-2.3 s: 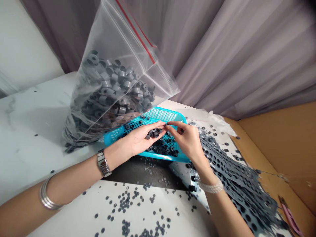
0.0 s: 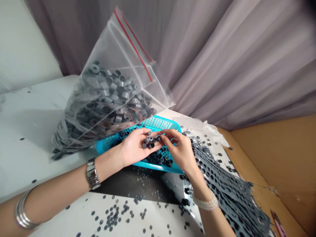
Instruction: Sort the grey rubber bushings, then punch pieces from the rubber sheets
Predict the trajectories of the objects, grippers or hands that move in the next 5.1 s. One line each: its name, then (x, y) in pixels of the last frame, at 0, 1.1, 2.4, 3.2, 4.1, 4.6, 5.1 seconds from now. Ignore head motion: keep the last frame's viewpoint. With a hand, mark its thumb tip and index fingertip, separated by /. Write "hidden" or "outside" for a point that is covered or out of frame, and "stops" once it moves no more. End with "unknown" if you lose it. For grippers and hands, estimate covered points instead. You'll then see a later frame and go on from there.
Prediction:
left hand: (151, 131)/(160, 131) (154, 134)/(162, 135) (150, 131)/(158, 130) (153, 134)/(158, 134) (154, 135)/(160, 136) (154, 134)/(165, 138) (158, 134)/(164, 137)
right hand: (162, 135)/(159, 133) (169, 142)/(162, 136) (160, 145)/(156, 141) (163, 145)/(157, 139) (165, 145)/(157, 141) (182, 132)/(180, 135) (158, 140)/(158, 139)

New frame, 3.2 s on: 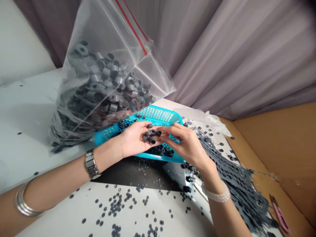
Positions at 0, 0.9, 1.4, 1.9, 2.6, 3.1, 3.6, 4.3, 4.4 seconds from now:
small bunch of grey rubber bushings: hidden hidden (179, 127) hidden hidden (181, 136) (174, 137) (177, 136) (178, 135)
left hand: (153, 125)/(158, 124) (154, 126)/(160, 127) (154, 125)/(165, 129) (158, 125)/(164, 128) (156, 127)/(160, 124) (158, 132)/(165, 124) (158, 128)/(163, 121) (159, 125)/(163, 122) (159, 125)/(163, 121)
right hand: (163, 136)/(157, 129) (165, 135)/(157, 131) (183, 122)/(181, 125) (158, 130)/(158, 129) (168, 125)/(175, 133) (184, 128)/(184, 130) (160, 134)/(158, 125) (163, 130)/(160, 126) (163, 131)/(162, 125)

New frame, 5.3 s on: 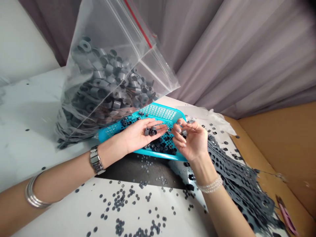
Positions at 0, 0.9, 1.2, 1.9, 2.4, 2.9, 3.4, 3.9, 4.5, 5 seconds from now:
small bunch of grey rubber bushings: (184, 134) (179, 135) (179, 134) (175, 129) (177, 131) (178, 133) (179, 134) (181, 134) (185, 133) (180, 134)
left hand: (154, 120)/(161, 117) (158, 121)/(163, 117) (157, 121)/(162, 116) (155, 119)/(164, 118) (160, 123)/(165, 118) (161, 123)/(166, 116) (160, 122)/(166, 117) (161, 125)/(166, 118) (160, 124)/(163, 117) (161, 128)/(167, 116)
right hand: (187, 124)/(184, 124) (174, 125)/(178, 129) (177, 125)/(178, 127) (165, 126)/(166, 128) (167, 123)/(164, 126) (169, 124)/(166, 118) (167, 129)/(163, 124) (170, 124)/(167, 125) (187, 118)/(183, 127) (164, 131)/(161, 124)

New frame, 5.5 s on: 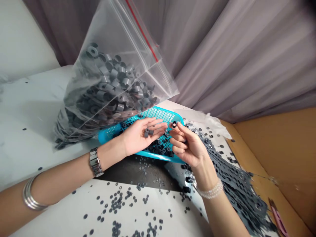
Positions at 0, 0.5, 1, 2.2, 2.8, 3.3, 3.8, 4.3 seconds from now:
small bunch of grey rubber bushings: (181, 136) (211, 79) hidden hidden hidden hidden hidden hidden
left hand: (155, 119)/(162, 118) (152, 119)/(161, 120) (151, 118)/(162, 121) stops
right hand: (178, 123)/(180, 132) (229, 61)/(218, 61) (215, 78)/(197, 76) (156, 137)/(153, 132) (158, 137)/(154, 133) (163, 134)/(162, 132) (152, 139)/(150, 135) (153, 135)/(155, 139)

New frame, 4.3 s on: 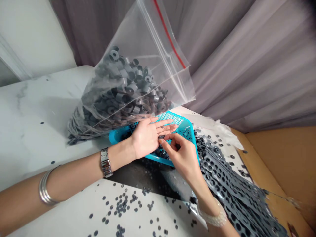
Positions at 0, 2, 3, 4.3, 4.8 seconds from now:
right hand: (162, 139)/(164, 143) (223, 12)/(196, 21) (135, 135)/(137, 125) (156, 150)/(152, 147) (175, 126)/(171, 119)

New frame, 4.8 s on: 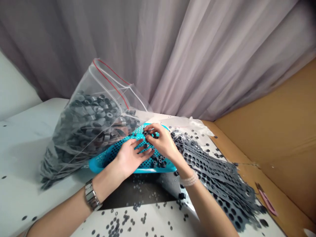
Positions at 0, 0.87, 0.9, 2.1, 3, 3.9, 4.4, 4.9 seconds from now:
handful of dark grey rubber bushings: (150, 134) (140, 147) (141, 147) (140, 146) (135, 145) stops
left hand: (140, 140)/(142, 138) (140, 139)/(141, 137) (140, 139)/(141, 137) (139, 137)/(148, 134) (135, 136)/(140, 131) (133, 136)/(138, 130) (134, 137)/(138, 132) (136, 136)/(142, 133)
right hand: (150, 136)/(145, 131) (150, 141)/(141, 132) (151, 140)/(141, 132) (156, 144)/(150, 142) (155, 136)/(156, 132) (160, 145)/(156, 130) (152, 138)/(151, 128) (173, 134)/(172, 127)

